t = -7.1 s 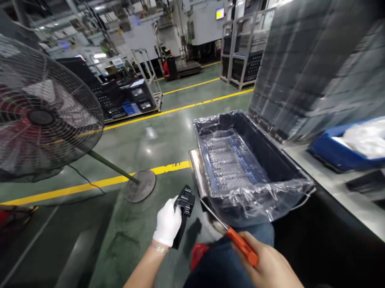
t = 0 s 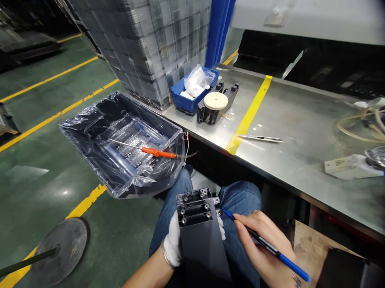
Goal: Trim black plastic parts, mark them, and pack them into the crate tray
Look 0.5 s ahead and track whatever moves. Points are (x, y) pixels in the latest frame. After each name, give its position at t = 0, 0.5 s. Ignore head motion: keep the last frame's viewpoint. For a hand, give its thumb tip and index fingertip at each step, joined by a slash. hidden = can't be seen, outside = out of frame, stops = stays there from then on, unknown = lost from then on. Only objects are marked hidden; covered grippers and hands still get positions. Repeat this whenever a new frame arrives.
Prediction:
black plastic housing with metal inserts: (202, 240) (171, 202)
blue marker pen: (265, 244) (274, 254)
left hand: (197, 204)/(216, 213) (136, 179)/(161, 164)
right hand: (237, 222)/(232, 221) (246, 232)/(241, 234)

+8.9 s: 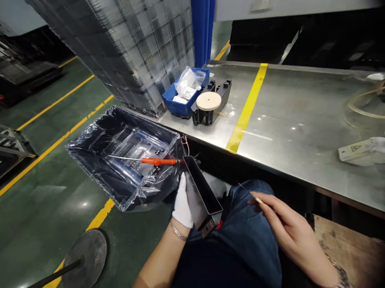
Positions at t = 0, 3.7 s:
slim trimming knife: (257, 199) (239, 223)
right hand: (258, 209)/(248, 199) (245, 228)/(237, 222)

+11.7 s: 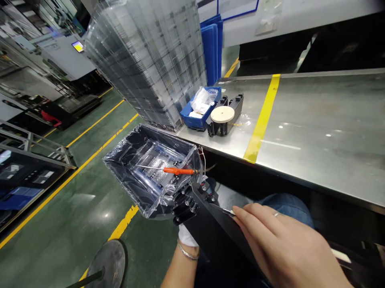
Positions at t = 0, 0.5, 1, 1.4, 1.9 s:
black plastic housing with metal inserts: hidden hidden (206, 207) (189, 194) (194, 202)
slim trimming knife: (232, 213) (232, 195) (265, 197) (239, 232) (255, 230)
right hand: (251, 221)/(236, 213) (234, 199)/(231, 197) (267, 206)/(261, 203) (250, 239)/(239, 235) (255, 232)/(249, 230)

